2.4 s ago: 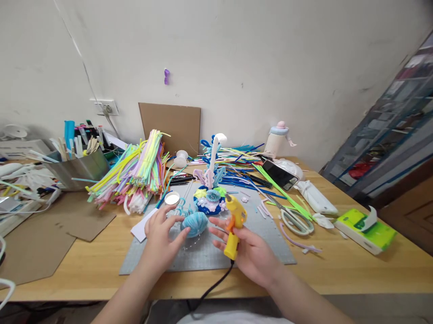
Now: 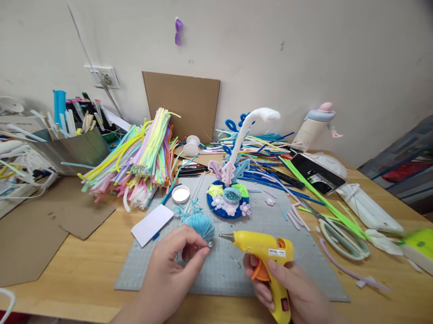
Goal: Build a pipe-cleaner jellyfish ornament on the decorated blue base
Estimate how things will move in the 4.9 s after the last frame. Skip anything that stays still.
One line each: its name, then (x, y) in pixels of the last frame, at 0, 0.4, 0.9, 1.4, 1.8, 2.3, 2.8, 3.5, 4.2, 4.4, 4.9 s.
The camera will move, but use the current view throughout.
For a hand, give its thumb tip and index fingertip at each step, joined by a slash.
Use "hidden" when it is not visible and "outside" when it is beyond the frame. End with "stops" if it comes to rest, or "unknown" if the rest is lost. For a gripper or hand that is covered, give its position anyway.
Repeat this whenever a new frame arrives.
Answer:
yellow hot glue gun: (268, 255) (265, 263) (261, 263) (259, 264) (260, 264) (260, 266) (261, 264) (260, 267) (302, 247) (305, 244) (308, 249)
small clear bead: (210, 244) (210, 249) (207, 251) (207, 251) (207, 250) (207, 251) (208, 252) (207, 251) (197, 248) (195, 247) (185, 245)
left hand: (205, 248)/(206, 254) (204, 248)/(207, 251) (201, 249)/(202, 254) (201, 247)/(203, 253) (201, 248)/(203, 253) (202, 248)/(203, 253) (202, 249)/(204, 256) (201, 248)/(202, 254) (192, 247)/(192, 253) (190, 246)/(190, 251) (183, 244)/(181, 249)
right hand: (267, 259)/(250, 266) (266, 257)/(252, 283) (260, 260)/(252, 287) (257, 259)/(253, 291) (257, 260)/(254, 293) (259, 262)/(251, 293) (259, 259)/(251, 289) (257, 262)/(251, 294) (297, 234)/(294, 266) (304, 228)/(316, 258) (215, 245)/(206, 219)

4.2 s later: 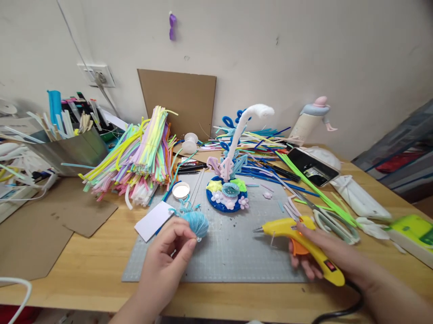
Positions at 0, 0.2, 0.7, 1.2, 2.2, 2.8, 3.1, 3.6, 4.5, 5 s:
yellow hot glue gun: (296, 235) (301, 234) (307, 244) stops
light blue pipe-cleaner jellyfish: (195, 223) (195, 223) (195, 223) (187, 230) (252, 250) outside hidden hidden hidden hidden
small clear bead: (199, 239) (197, 239) (187, 237) (168, 237) hidden hidden hidden hidden hidden hidden
left hand: (194, 239)/(194, 244) (191, 238)/(192, 243) (185, 236)/(183, 241) (164, 238)/(165, 241) (215, 224)/(222, 216) unknown
right hand: (292, 224)/(289, 252) (298, 218)/(309, 245) (216, 236)/(206, 213) (193, 254)/(186, 218) (244, 317)/(270, 207) unknown

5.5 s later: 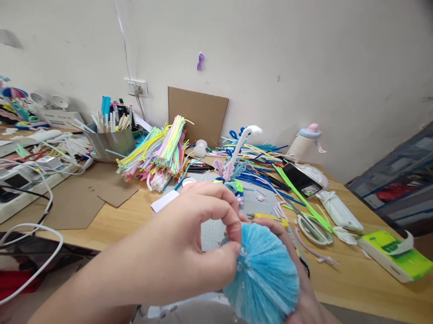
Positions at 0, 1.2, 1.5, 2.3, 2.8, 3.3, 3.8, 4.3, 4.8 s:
light blue pipe-cleaner jellyfish: (261, 274) (255, 270) (256, 270) (252, 268) (254, 262) (254, 268) (252, 269) (252, 271) (249, 269)
left hand: (230, 244)/(236, 246) (223, 251)/(234, 250) (222, 249)/(233, 251) (227, 245)/(234, 248) (240, 231)/(241, 230) (242, 242)/(239, 241) (237, 244)/(232, 242) (237, 248)/(240, 253) (228, 240)/(236, 254)
right hand: outside/(259, 224) outside/(259, 231) outside/(258, 231) outside/(256, 228) (295, 285)/(246, 217) (256, 290)/(234, 225) (297, 283)/(236, 225) (285, 281)/(236, 234) (272, 280)/(236, 227)

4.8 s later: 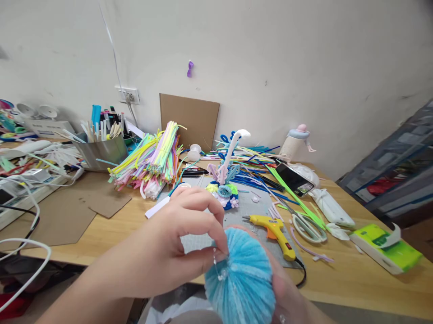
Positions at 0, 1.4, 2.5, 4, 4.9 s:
light blue pipe-cleaner jellyfish: (240, 275) (241, 276) (243, 272) (240, 207) (240, 207)
left hand: (218, 248)/(225, 262) (227, 262)/(220, 263) (226, 258)/(225, 258) (239, 232)/(228, 186) (239, 226)/(234, 186)
right hand: (264, 285)/(229, 232) (286, 317)/(234, 229) (294, 308)/(233, 230) (249, 226)/(259, 197) (254, 186)/(254, 191)

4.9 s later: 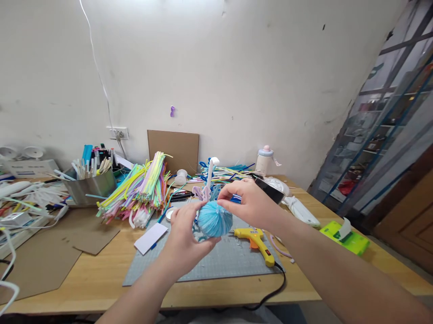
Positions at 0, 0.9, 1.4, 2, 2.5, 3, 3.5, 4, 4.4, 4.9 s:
light blue pipe-cleaner jellyfish: (214, 220) (213, 174) stops
left hand: (216, 236)/(209, 204) (217, 179)/(211, 168) (216, 183)/(212, 169) (214, 186)/(210, 168) (204, 175)/(203, 163) (214, 167)/(214, 168) (214, 166)/(215, 168) (213, 165)/(214, 168) (215, 165)/(215, 168) (212, 167)/(213, 169)
right hand: (220, 201)/(220, 205) (215, 155)/(213, 158) (216, 157)/(213, 159) (218, 159)/(215, 162) (226, 166)/(223, 163) (219, 165)/(218, 167) stops

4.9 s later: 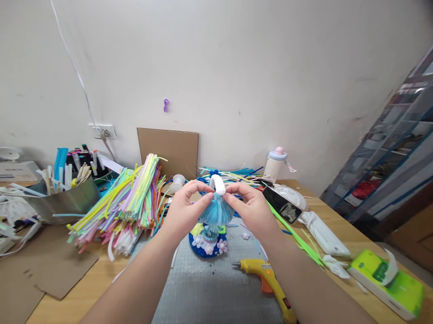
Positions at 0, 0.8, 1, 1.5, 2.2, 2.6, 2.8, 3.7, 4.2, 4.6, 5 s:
left hand: (213, 194)/(215, 193) (214, 189)/(222, 182) (215, 187)/(225, 184) (222, 190)/(228, 190) (223, 191)/(228, 190) (222, 191)/(225, 192) (222, 191)/(225, 192) (166, 250)/(179, 227) unknown
right hand: (225, 194)/(221, 194) (230, 194)/(225, 194) (231, 197)/(225, 194) (230, 202)/(224, 197) (231, 205)/(224, 197) (230, 205)/(222, 200) (230, 205)/(223, 199) (284, 259)/(277, 249) (331, 302)/(323, 290) (318, 297)/(312, 287) (315, 296)/(308, 287)

